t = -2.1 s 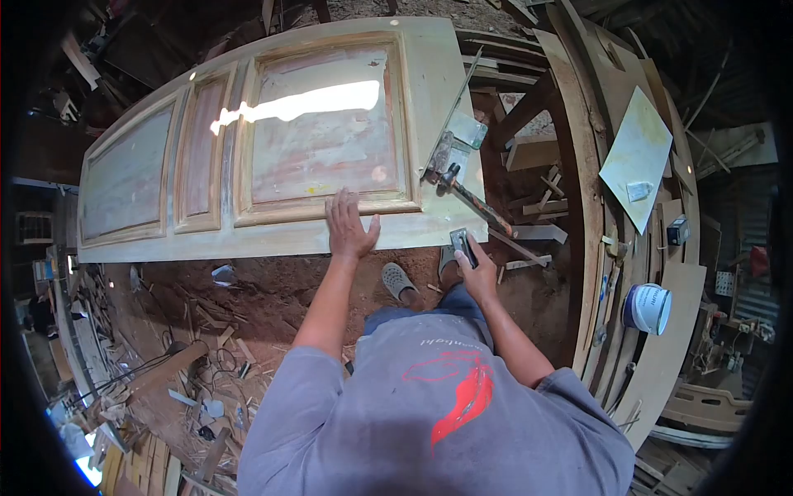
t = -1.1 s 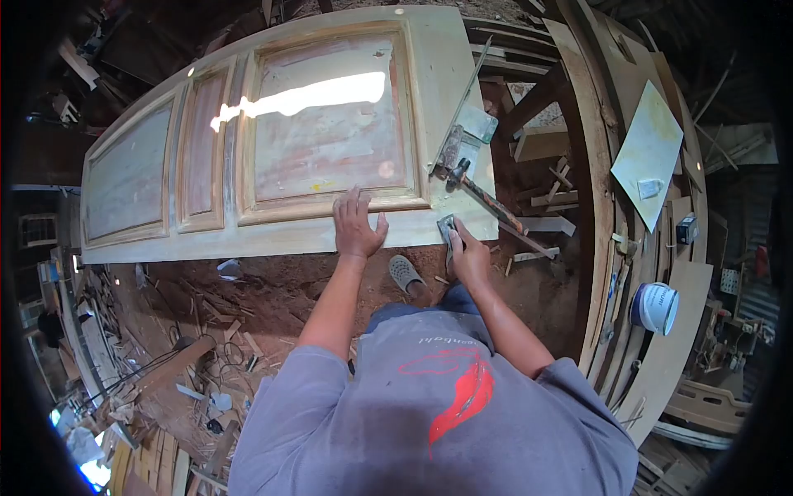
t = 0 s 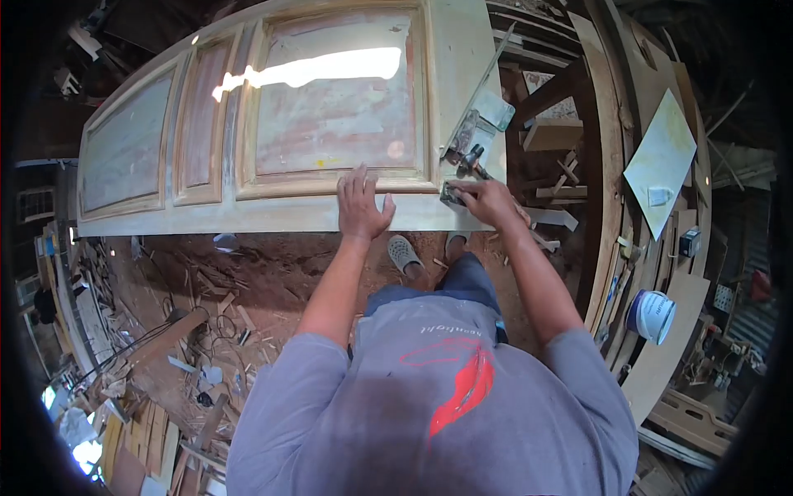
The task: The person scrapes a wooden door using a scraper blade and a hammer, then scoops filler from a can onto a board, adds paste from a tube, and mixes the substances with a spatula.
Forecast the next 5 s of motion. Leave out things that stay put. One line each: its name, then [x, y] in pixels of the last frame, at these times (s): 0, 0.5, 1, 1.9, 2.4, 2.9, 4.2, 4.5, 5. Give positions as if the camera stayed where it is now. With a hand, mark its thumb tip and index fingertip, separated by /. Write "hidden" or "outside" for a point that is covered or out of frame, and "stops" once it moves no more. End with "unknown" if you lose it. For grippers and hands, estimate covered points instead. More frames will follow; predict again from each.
dark slotted metal scraper blade: [454, 195] [474, 197] [455, 192] [451, 183] [444, 177] [380, 155] [330, 160] [307, 133] [339, 157]
left hand: [387, 197]/[375, 176] [388, 196]/[374, 174] [388, 196]/[377, 174] [384, 195]/[370, 170] [356, 196]/[347, 172] [229, 179]/[208, 179] unknown
right hand: [459, 195]/[456, 184] [473, 196]/[466, 188] [458, 189]/[452, 182] [453, 181]/[449, 175] [444, 171]/[446, 165] [387, 169]/[379, 148] [334, 171]/[323, 155] [312, 146]/[297, 131] [347, 164]/[334, 153]

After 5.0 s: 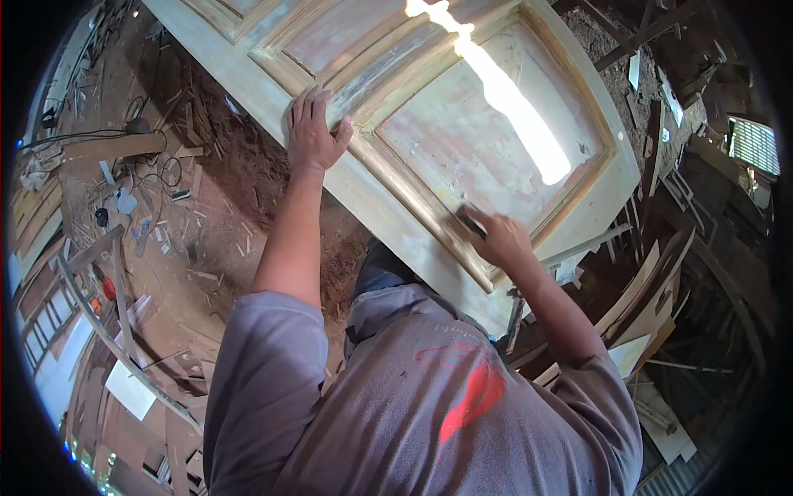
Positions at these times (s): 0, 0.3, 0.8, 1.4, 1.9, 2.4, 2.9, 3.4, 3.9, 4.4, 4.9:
dark slotted metal scraper blade: [471, 219] [458, 197] [418, 156] [429, 166] [469, 115] [496, 136] [505, 175] [505, 189] [499, 171] [338, 111] [229, 36]
left hand: [347, 115]/[328, 89] [347, 113]/[328, 87] [349, 113]/[328, 88] [349, 117]/[330, 90] [350, 115]/[331, 88] [353, 115]/[334, 88] [352, 116]/[336, 88] [350, 116]/[330, 88] [345, 115]/[325, 88] [340, 130]/[323, 85] [200, 108]/[193, 83]
right hand: [473, 236]/[468, 208] [455, 211]/[455, 179] [414, 169]/[418, 146] [426, 180]/[427, 156] [466, 123]/[474, 104] [492, 145]/[503, 125] [499, 185]/[511, 168] [499, 191]/[514, 175] [490, 174]/[505, 159] [323, 111]/[345, 93] [227, 48]/[235, 27]

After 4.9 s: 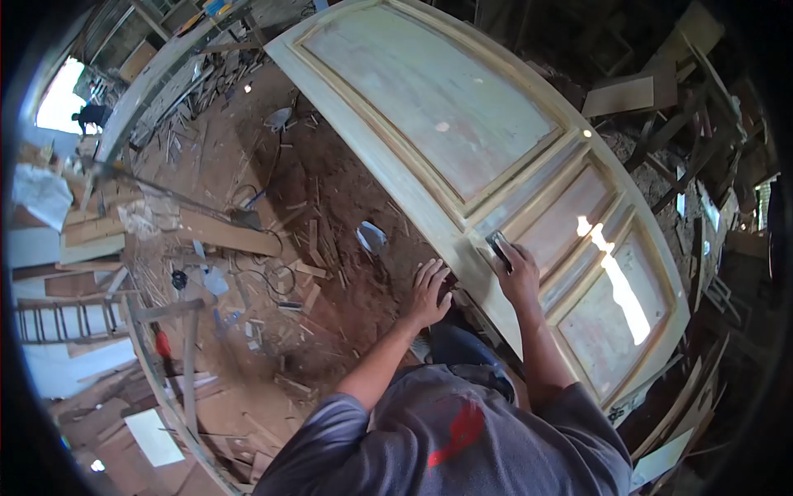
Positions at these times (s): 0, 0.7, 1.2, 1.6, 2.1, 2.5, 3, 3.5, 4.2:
dark slotted metal scraper blade: [499, 248] [454, 129] [357, 51] [358, 53] [310, 26] [325, 16] [365, 24] [409, 49] [482, 101]
left hand: [449, 294]/[447, 269] [377, 164]/[377, 152] [340, 76]/[339, 68] [332, 63]/[331, 55] [324, 64]/[320, 53] [328, 67]/[327, 56] [331, 65]/[330, 54] [335, 67]/[333, 58] [416, 86]/[409, 64]
right hand: [499, 260]/[505, 242] [456, 174]/[456, 158] [364, 79]/[362, 75] [376, 96]/[379, 86] [316, 43]/[318, 39] [333, 31]/[334, 28] [374, 55]/[375, 49] [411, 89]/[414, 80] [473, 150]/[479, 141]

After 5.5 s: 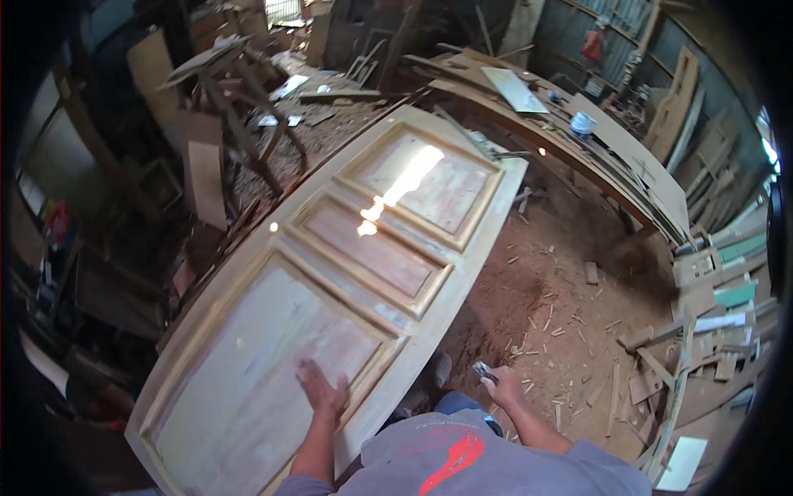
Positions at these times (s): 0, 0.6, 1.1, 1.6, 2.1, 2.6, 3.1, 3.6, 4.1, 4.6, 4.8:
dark slotted metal scraper blade: [484, 372] [527, 303] [522, 256] [469, 175] [466, 181] stops
stained white mixing board: [513, 89] [513, 89] [513, 89] [513, 89] [513, 89] [513, 89] [518, 95] [516, 98] [526, 92] [529, 77] [534, 76]
small paste tube: hidden [531, 101] [531, 101] [531, 101] [531, 101] [531, 101] [531, 101] [536, 104] [544, 101] [548, 88] [553, 88]
left hand: [340, 375]/[308, 362] [528, 308]/[516, 299] [535, 246]/[536, 249] [481, 173]/[478, 169] [487, 169]/[479, 166] [538, 121]/[534, 122] [525, 100]/[526, 107] [528, 109]/[526, 110] [534, 102]/[531, 103] [538, 91]/[537, 93] [546, 93]/[543, 94]
right hand: [482, 382]/[488, 374] [543, 309]/[543, 301] [561, 277]/[560, 267] [585, 307]/[584, 313] [590, 259]/[590, 262] [588, 193]/[587, 195] [594, 160]/[593, 164] [596, 141]/[595, 142] [587, 130]/[590, 134] [591, 119]/[591, 122] [591, 115]/[594, 116]

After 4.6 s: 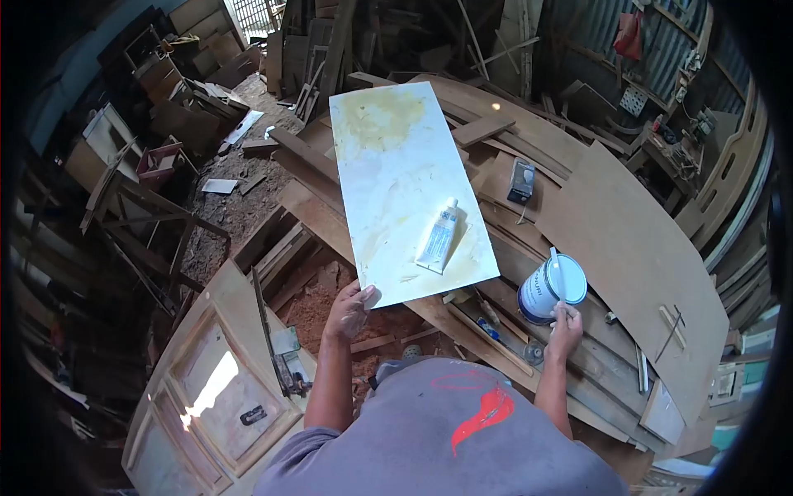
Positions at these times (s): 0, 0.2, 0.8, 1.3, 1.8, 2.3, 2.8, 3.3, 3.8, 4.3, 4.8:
stained white mixing board: [408, 192] [412, 197] [370, 342] [262, 471] outside outside [194, 480] [190, 465] stops
small paste tube: [439, 237] [446, 245] [441, 374] [304, 473] outside outside [219, 489] [213, 483] [221, 472] [221, 464] [220, 456]
blue and white filler can: [550, 290] [553, 291] [549, 284] [484, 356] [266, 468] [204, 446] [216, 436] stops
round metal can lid: [566, 278] [567, 280] [561, 264] [484, 352] [254, 466] [194, 448] [207, 435] stops
left hand: [371, 287]/[378, 279] [379, 304]/[386, 292] [403, 447]/[402, 430] outside outside outside outside outside/[204, 494] [227, 483]/[225, 479] [217, 458]/[188, 438] [215, 451]/[191, 421]
right hand: [561, 304]/[562, 305] [560, 302]/[573, 298] [561, 251]/[553, 243] [486, 370]/[475, 361] [224, 475]/[235, 474] [171, 457]/[187, 455] [189, 454]/[199, 450] [228, 489]/[218, 476] [229, 488]/[229, 479] [213, 447]/[214, 440] [233, 450]/[233, 443]

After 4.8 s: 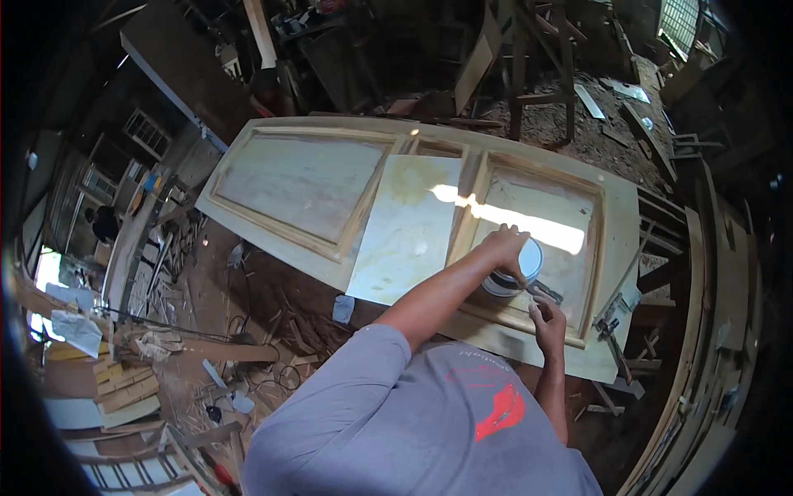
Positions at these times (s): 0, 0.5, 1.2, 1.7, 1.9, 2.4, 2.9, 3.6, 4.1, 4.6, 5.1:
round metal can lid: [523, 257] [430, 246] [459, 286] stops
wide pale green spatula: [629, 298] [629, 298] [629, 298] [629, 298] [629, 298] [629, 298] [629, 298] [629, 298] [628, 291] [642, 276] [525, 247]
left hand: [520, 286]/[524, 232] [400, 224]/[434, 227] [453, 271]/[449, 259] [398, 292]/[396, 296] [386, 316]/[387, 322] [380, 306]/[381, 308] [374, 307]/[376, 306] [373, 298]/[374, 298] [374, 295]/[374, 297] [371, 292]/[372, 295] [394, 302]/[386, 314]
right hand: [531, 307]/[534, 299] [531, 308]/[535, 303] [524, 328]/[529, 326] [542, 312]/[546, 309] [541, 309]/[544, 309] [623, 312]/[630, 315] [623, 302]/[628, 303] [624, 307]/[630, 307] [629, 297]/[637, 298] [643, 283]/[649, 276] [538, 256]/[541, 254]

